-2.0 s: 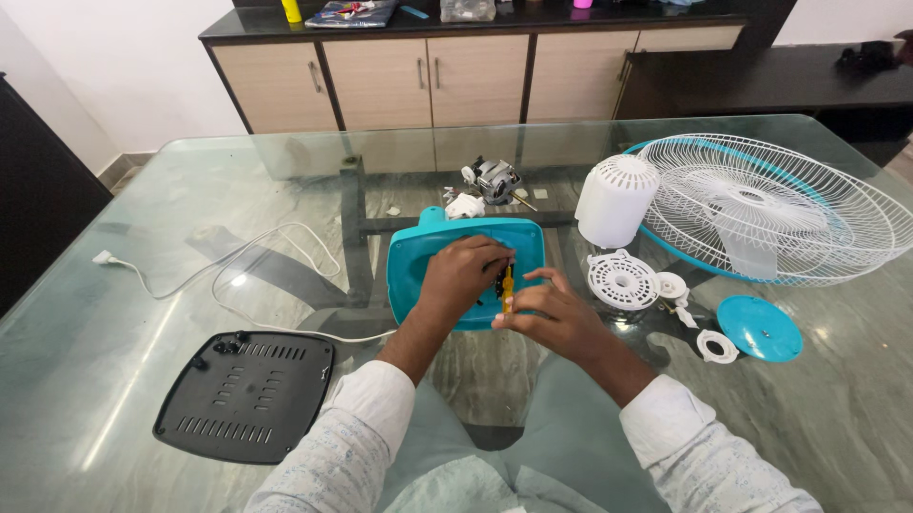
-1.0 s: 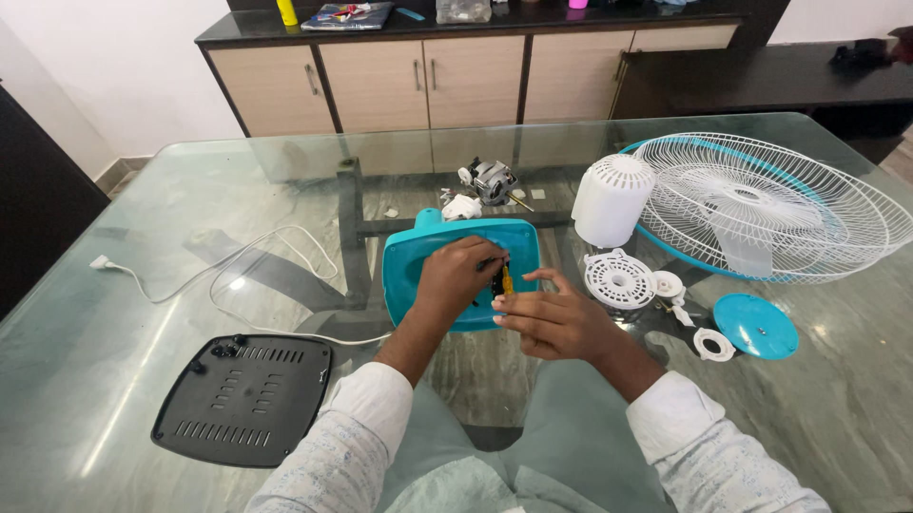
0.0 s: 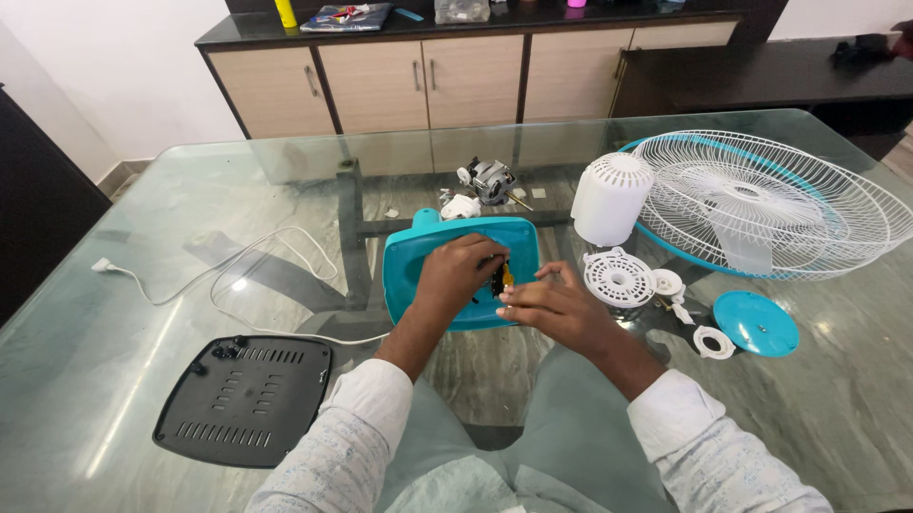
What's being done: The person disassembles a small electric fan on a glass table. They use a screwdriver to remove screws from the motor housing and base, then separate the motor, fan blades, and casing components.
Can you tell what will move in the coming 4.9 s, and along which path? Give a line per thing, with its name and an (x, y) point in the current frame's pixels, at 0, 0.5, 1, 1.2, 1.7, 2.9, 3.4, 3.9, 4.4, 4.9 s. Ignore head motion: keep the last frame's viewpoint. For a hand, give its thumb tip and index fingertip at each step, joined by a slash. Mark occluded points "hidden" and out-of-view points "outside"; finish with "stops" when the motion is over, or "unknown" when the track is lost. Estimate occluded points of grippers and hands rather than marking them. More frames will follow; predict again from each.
yellow-handled screwdriver: (508, 281) (515, 273) (505, 271) (504, 271) (510, 274) (508, 272) (515, 281) (517, 265) (515, 273) (523, 261)
left hand: (503, 259)/(503, 251) (500, 256)/(501, 249) (503, 258)/(505, 248) (502, 259)/(504, 248) (504, 261)/(508, 251) (500, 257)/(499, 241) (496, 259)/(497, 230) (497, 271)/(490, 194) (497, 264)/(485, 207) (498, 264)/(488, 208)
right hand: (521, 320)/(508, 313) (520, 309)/(517, 295) (505, 316)/(505, 303) (500, 321)/(506, 301) (512, 310)/(496, 301) (513, 307)/(496, 295) (521, 305)/(500, 294) (522, 287)/(513, 265) (526, 295)/(509, 284) (518, 285)/(509, 268)

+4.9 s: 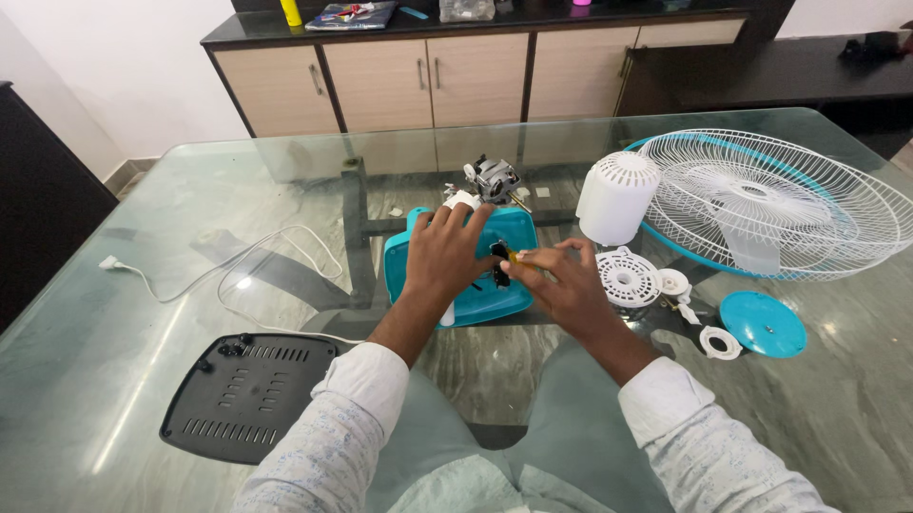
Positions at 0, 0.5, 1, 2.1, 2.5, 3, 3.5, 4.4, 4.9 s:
yellow-handled screwdriver: (522, 261) (510, 266) (511, 263) (511, 270) (515, 273) (511, 271) (512, 269) (518, 261) (516, 280)
right hand: (518, 284)/(509, 267) (524, 298)/(505, 285) (508, 288)/(497, 276) (523, 304)/(504, 294) (521, 300)/(505, 290) (521, 308)/(500, 298) (511, 296)/(512, 285) (540, 277)/(523, 270) (515, 300)/(526, 288)

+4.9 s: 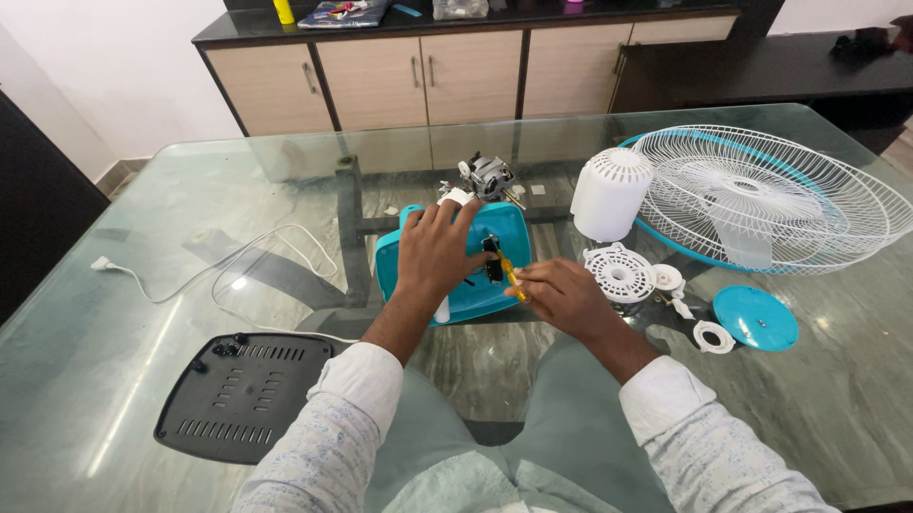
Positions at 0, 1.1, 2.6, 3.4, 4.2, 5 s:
yellow-handled screwdriver: (512, 278) (546, 274) (347, 334) (529, 248) (550, 274) (549, 277)
small metal screw: hidden hidden (306, 375) (487, 289) hidden hidden
left hand: (490, 261)/(476, 203) (416, 269)/(406, 253) (299, 379)/(303, 366) (480, 297)/(483, 283) (492, 294)/(488, 295) (478, 302)/(473, 298)
right hand: (511, 298)/(522, 286) (552, 268)/(548, 268) (341, 344)/(338, 331) (507, 246)/(515, 244) (519, 289)/(536, 266) (513, 295)/(544, 263)

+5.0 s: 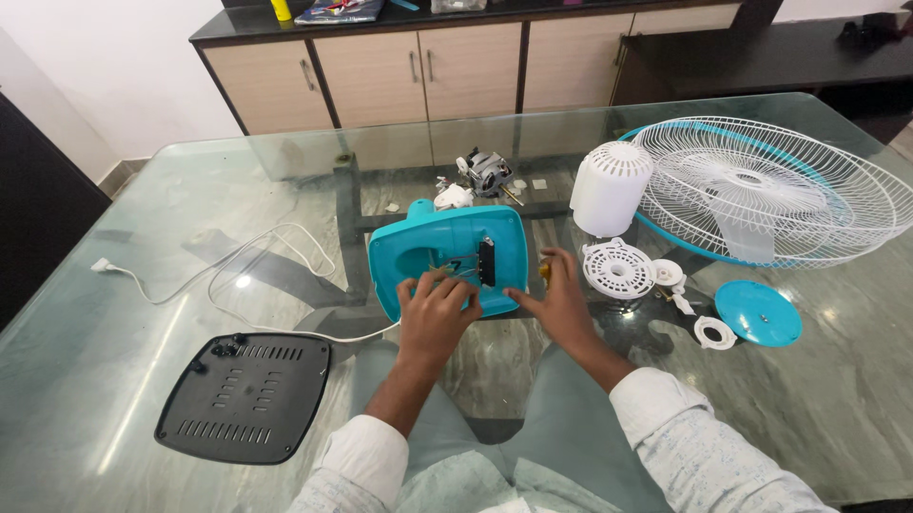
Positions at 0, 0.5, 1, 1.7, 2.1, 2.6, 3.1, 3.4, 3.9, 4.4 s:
yellow-handled screwdriver: (545, 272) (511, 289) (505, 294) (527, 283) (545, 276) (514, 303) (517, 300) (530, 288) (526, 299) (509, 316)
left hand: (474, 298)/(469, 295) (488, 327)/(483, 318) (485, 320)/(480, 311) (485, 298)/(478, 294) (487, 298)/(475, 294) (489, 300)/(478, 294) (490, 296)/(477, 290) (490, 293)/(480, 289) stops
right hand: (509, 290)/(540, 258) (486, 308)/(509, 281) (489, 297)/(505, 285) (508, 283)/(518, 277) (517, 276)/(537, 266) (501, 302)/(507, 298) (501, 298)/(510, 296) (521, 291)/(523, 286) (513, 305)/(528, 292) (499, 331)/(515, 322)

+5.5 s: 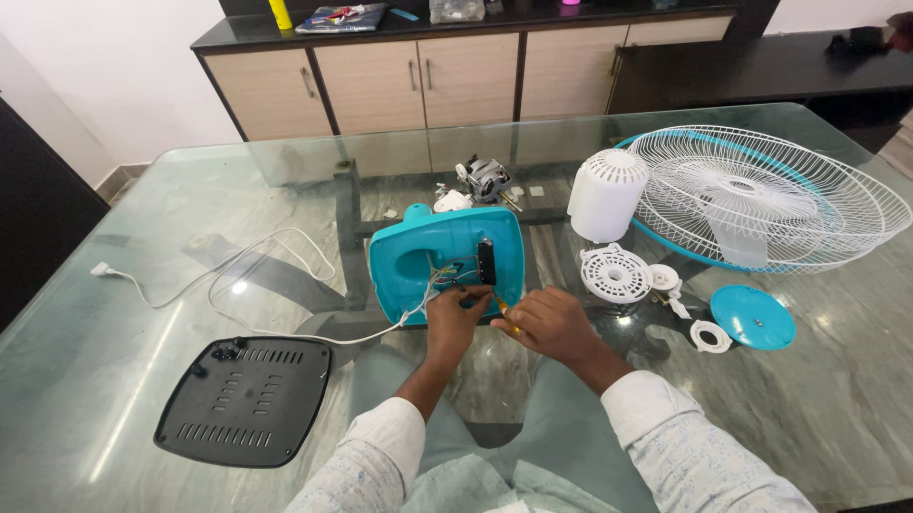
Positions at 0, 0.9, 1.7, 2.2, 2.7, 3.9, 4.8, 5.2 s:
right hand: (494, 329)/(517, 323) (488, 329)/(508, 316) (503, 330)/(485, 327) (499, 337)/(481, 332) stops

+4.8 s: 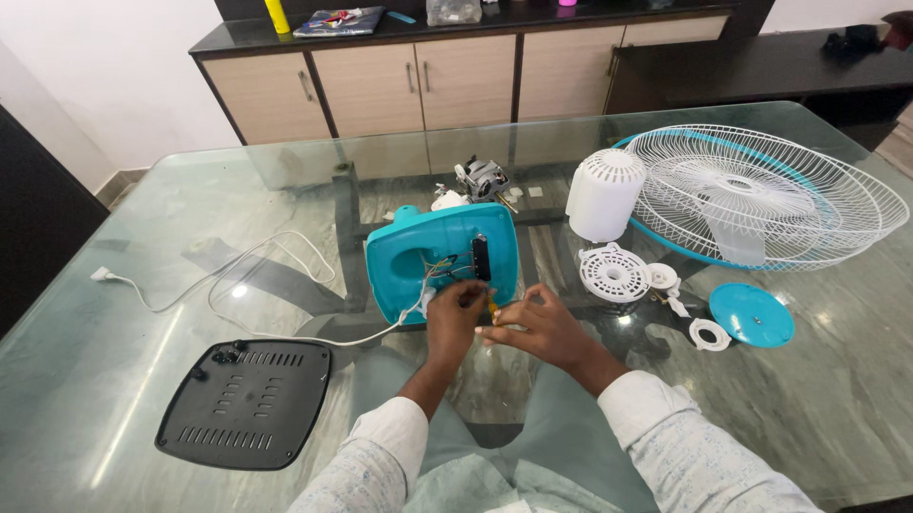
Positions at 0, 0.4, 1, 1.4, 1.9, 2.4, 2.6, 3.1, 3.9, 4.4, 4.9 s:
yellow-handled screwdriver: (494, 309) (492, 305) (490, 308) (489, 307) (489, 313) (489, 317) (487, 310) (490, 306) (503, 291) (519, 275) (527, 285)
teal fan base housing: (444, 264) (442, 264) (446, 262) (445, 263) (443, 263) (442, 263) (443, 264) (442, 260) (445, 253) (459, 257) (462, 259)
left hand: (487, 294)/(484, 286) (486, 293)/(484, 286) (488, 296)/(488, 286) (486, 296)/(488, 286) (487, 297)/(488, 286) (488, 296)/(486, 286) (488, 294)/(476, 285) (483, 297)/(472, 288) (454, 221)/(425, 177) (459, 225)/(429, 218) (461, 227)/(431, 225)
right hand: (494, 342)/(478, 334) (496, 339)/(475, 334) (489, 348)/(477, 333) (500, 342)/(475, 336) (498, 340)/(482, 340) (499, 344)/(483, 341) (500, 342)/(481, 341) (499, 336)/(489, 332) (505, 308)/(512, 299) (527, 289)/(525, 278) (529, 295)/(530, 286)

